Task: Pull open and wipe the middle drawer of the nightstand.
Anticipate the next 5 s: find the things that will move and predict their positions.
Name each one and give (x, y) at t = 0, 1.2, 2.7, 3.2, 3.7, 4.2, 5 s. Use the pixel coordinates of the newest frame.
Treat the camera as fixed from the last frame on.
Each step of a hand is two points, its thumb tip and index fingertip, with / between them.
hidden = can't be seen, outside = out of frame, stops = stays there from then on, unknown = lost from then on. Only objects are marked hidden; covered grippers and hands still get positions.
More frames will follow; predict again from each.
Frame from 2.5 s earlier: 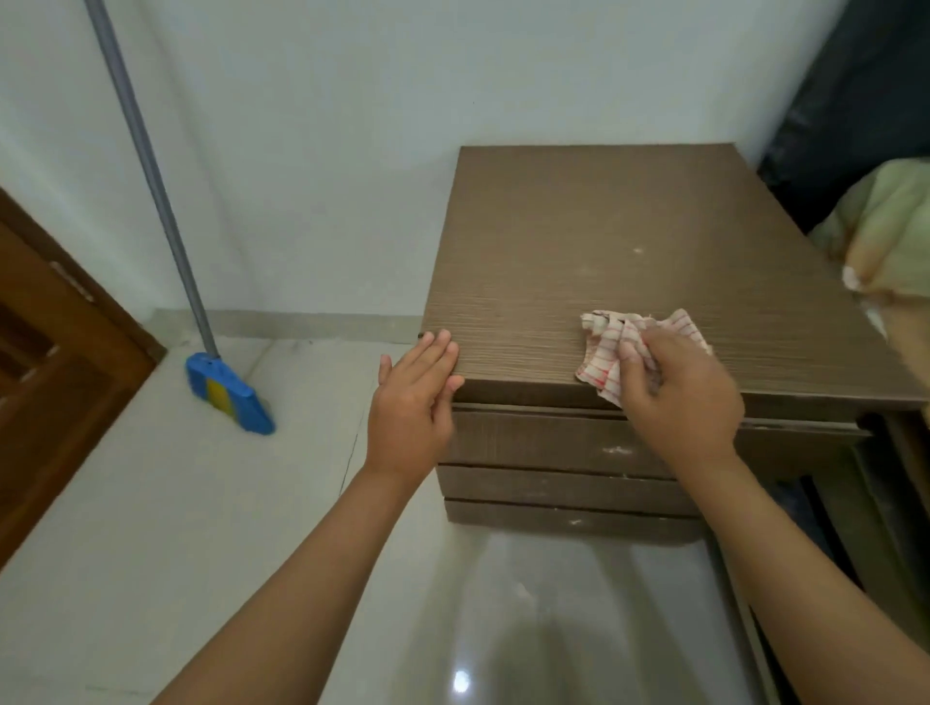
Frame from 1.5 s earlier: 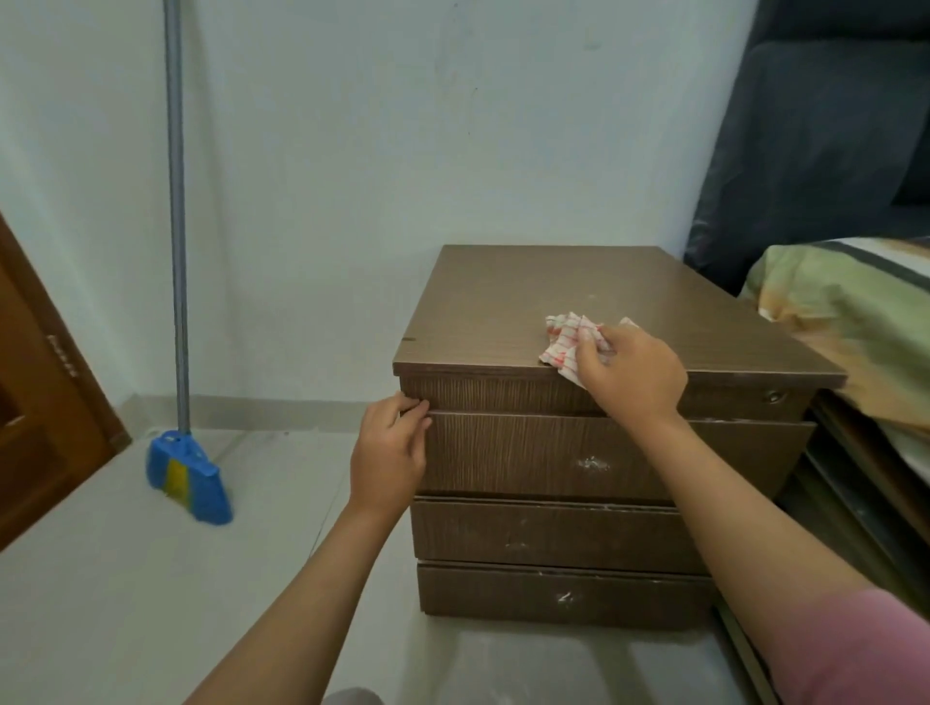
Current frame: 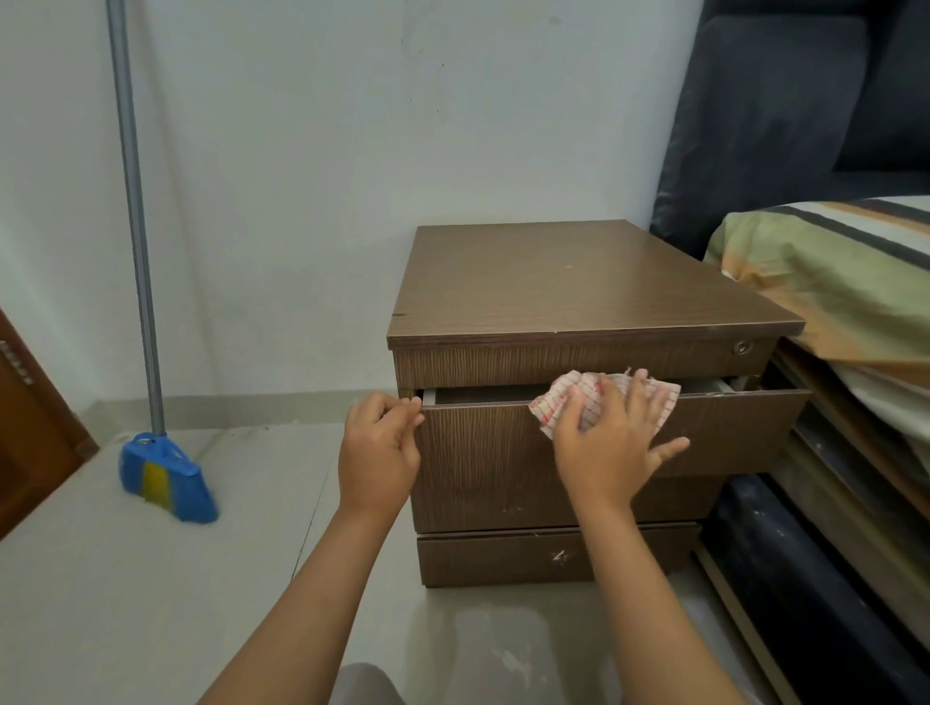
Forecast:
pink checkered rag: (602, 400) (777, 383) (777, 398) (754, 422) (729, 416) (706, 431) (654, 417)
right hand: (576, 397)/(599, 378) (777, 392)/(799, 372) (746, 387)/(793, 371) (723, 417)/(786, 408) (698, 407)/(760, 401) (672, 422)/(739, 416) (612, 415)/(684, 399)

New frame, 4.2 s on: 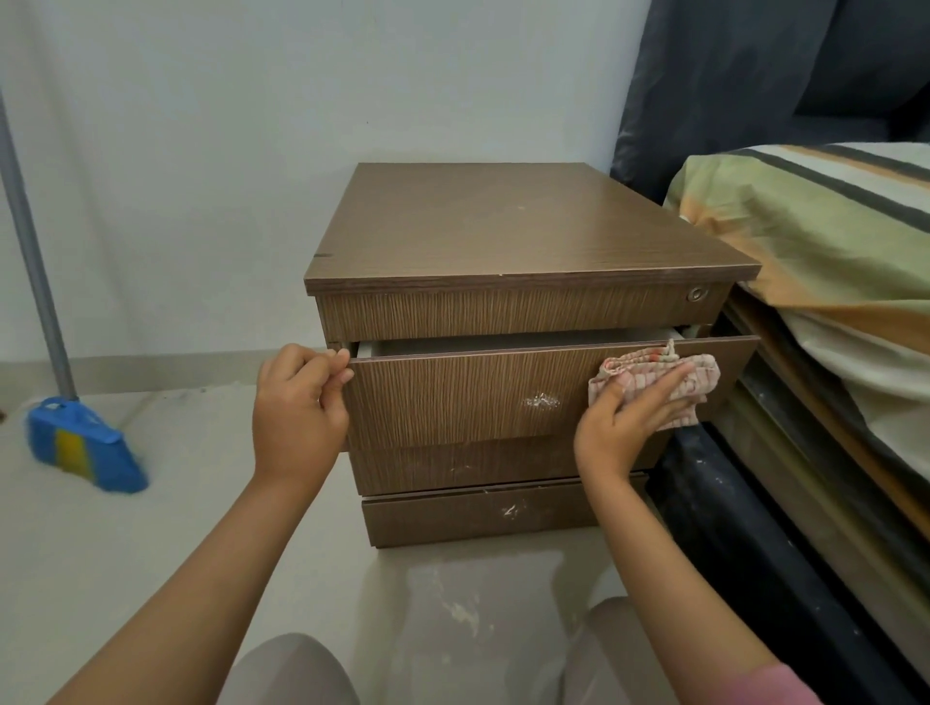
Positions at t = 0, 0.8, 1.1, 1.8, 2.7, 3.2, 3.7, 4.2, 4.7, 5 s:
pink checkered rag: (654, 382) (602, 368) (530, 410) (477, 396) (452, 412) (407, 405) (514, 404) (567, 363) stops
tall brown wood-grain drawer: (542, 394) (536, 395) (538, 391) (540, 394) (538, 395) (538, 393) (541, 393) (531, 374) (529, 368) (522, 370)
left hand: (338, 370)/(344, 358) (336, 370)/(341, 360) (336, 370)/(342, 361) (335, 371)/(341, 362) (339, 365)/(344, 365) (340, 365)/(345, 355) (341, 364)/(347, 354) (340, 346)/(346, 342) (341, 346)/(346, 331) (360, 438)/(349, 404)
right hand: (620, 373)/(688, 365) (559, 366)/(634, 348) (486, 412)/(557, 386) (426, 395)/(504, 373) (403, 416)/(475, 389) (355, 406)/(432, 382) (463, 410)/(534, 383) (520, 370)/(591, 342) stops

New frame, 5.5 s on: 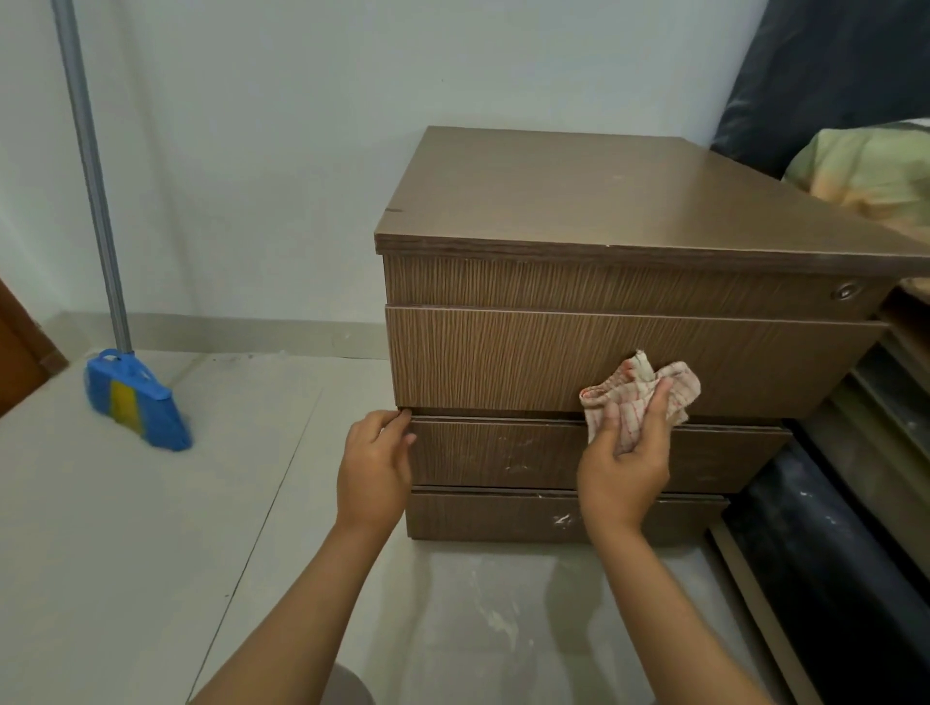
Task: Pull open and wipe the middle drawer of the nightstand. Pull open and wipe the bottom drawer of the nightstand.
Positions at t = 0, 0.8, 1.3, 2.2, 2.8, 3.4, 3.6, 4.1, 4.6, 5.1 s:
pink checkered rag: (639, 394) (518, 448) (639, 453) (765, 452) (779, 453) (760, 456) (778, 455) (777, 464) (731, 494) (765, 481)
brown wood-grain drawer: (581, 455) (601, 481) (596, 483) stops
left hand: (404, 438)/(404, 416) (392, 456)/(399, 443) stops
right hand: (614, 406)/(668, 380) (479, 432)/(546, 419) (599, 433)/(655, 422) (738, 443)/(799, 434) (753, 429)/(795, 419) (727, 435)/(776, 422) (754, 438)/(808, 431) (748, 448)/(808, 464) (723, 473)/(778, 495) (765, 472)/(810, 483)

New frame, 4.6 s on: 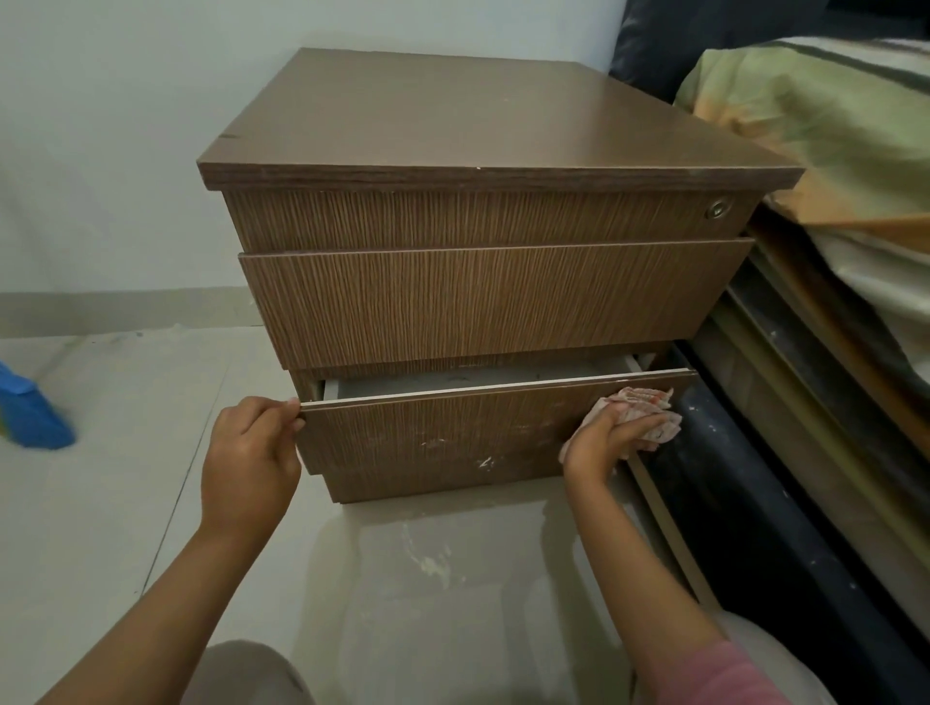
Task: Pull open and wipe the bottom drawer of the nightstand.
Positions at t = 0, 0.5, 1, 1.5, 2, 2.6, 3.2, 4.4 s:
pink checkered rag: (629, 417) (657, 401) (599, 386) (672, 384) (588, 379) (645, 381) (640, 419) (668, 380)
right hand: (620, 398)/(669, 412) (656, 393)/(695, 398) (564, 370)/(631, 373) (661, 366)/(711, 380) (551, 371)/(617, 360) (600, 365)/(663, 358) (633, 402)/(673, 408) (637, 366)/(666, 350)

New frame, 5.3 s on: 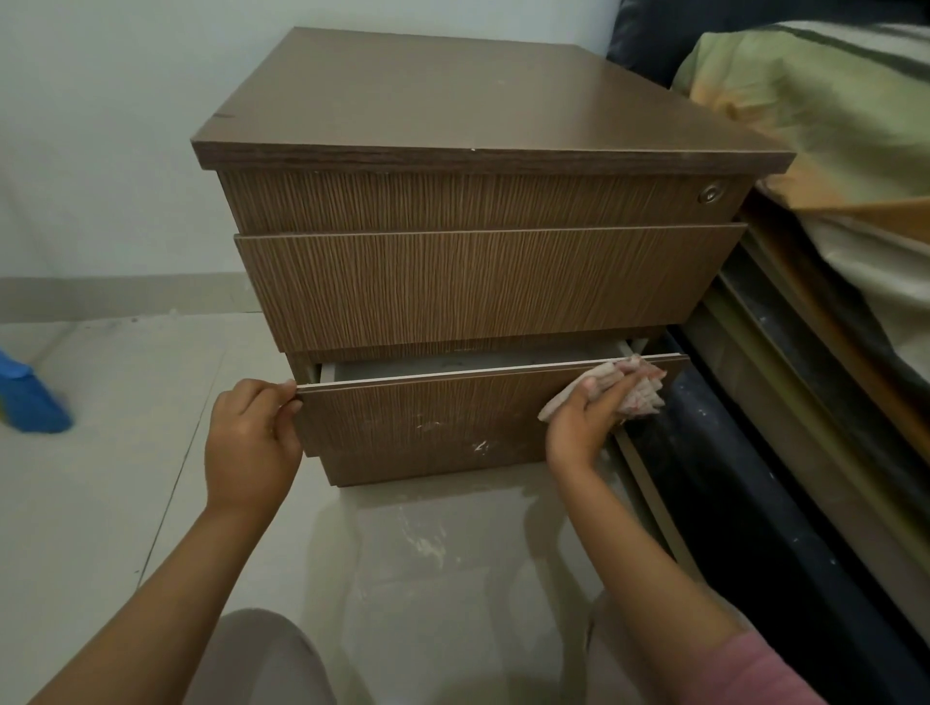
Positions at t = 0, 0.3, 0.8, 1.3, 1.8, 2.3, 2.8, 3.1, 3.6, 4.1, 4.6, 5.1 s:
pink checkered rag: (613, 388) (618, 383) (626, 408) (591, 390) (625, 386) (599, 396) (540, 421) (561, 397) (539, 402) (507, 412) (422, 417) (420, 397)
right hand: (590, 375)/(643, 367) (596, 369)/(646, 352) (622, 388)/(662, 391) (542, 385)/(595, 366) (583, 371)/(636, 361) (559, 383)/(610, 372) (490, 416)/(543, 400) (510, 389)/(566, 375) (495, 401)/(540, 380) (461, 413)/(505, 386) (371, 421)/(420, 391) (368, 402)/(418, 376)

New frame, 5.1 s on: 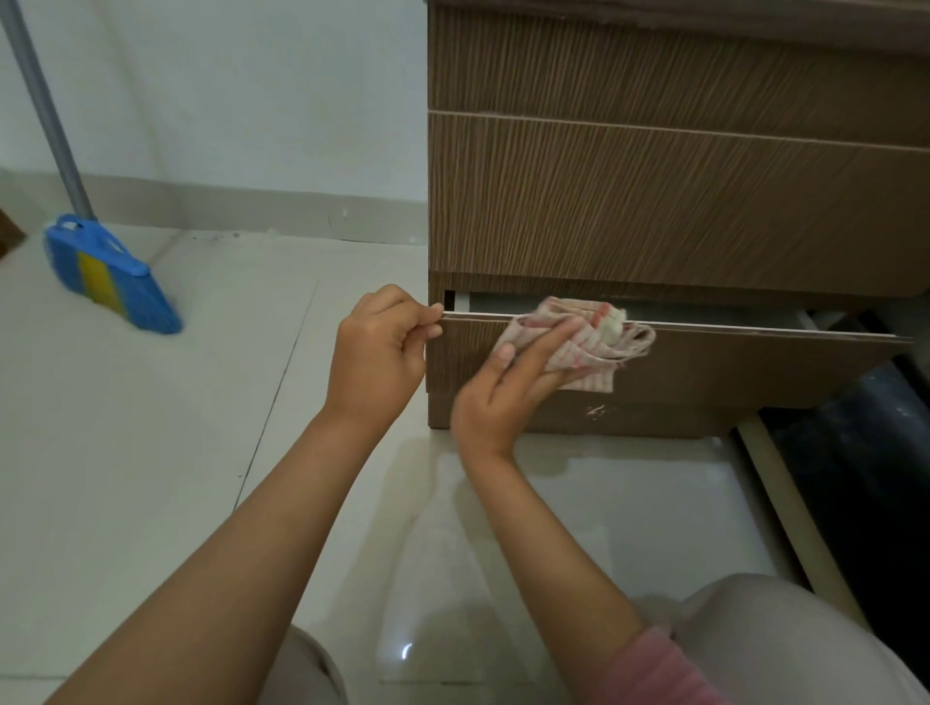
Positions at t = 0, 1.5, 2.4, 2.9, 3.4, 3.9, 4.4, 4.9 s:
pink checkered rag: (575, 343) (693, 357) (529, 418) (594, 429) (701, 440) (772, 443) (781, 436) (756, 434)
brown wood-grain drawer: (654, 363) (629, 348) stops
short brown wood-grain drawer: (594, 417) (594, 417) (602, 432) (603, 443) stops
left hand: (428, 320)/(434, 314) (424, 371)/(409, 336) (427, 408)/(431, 400) stops
right hand: (514, 341)/(574, 318) (642, 349)/(703, 337) (485, 417)/(534, 389) (543, 415)/(598, 397) (649, 418)/(701, 399) (720, 422)/(766, 405) (753, 431)/(798, 420) (724, 419)/(749, 399)

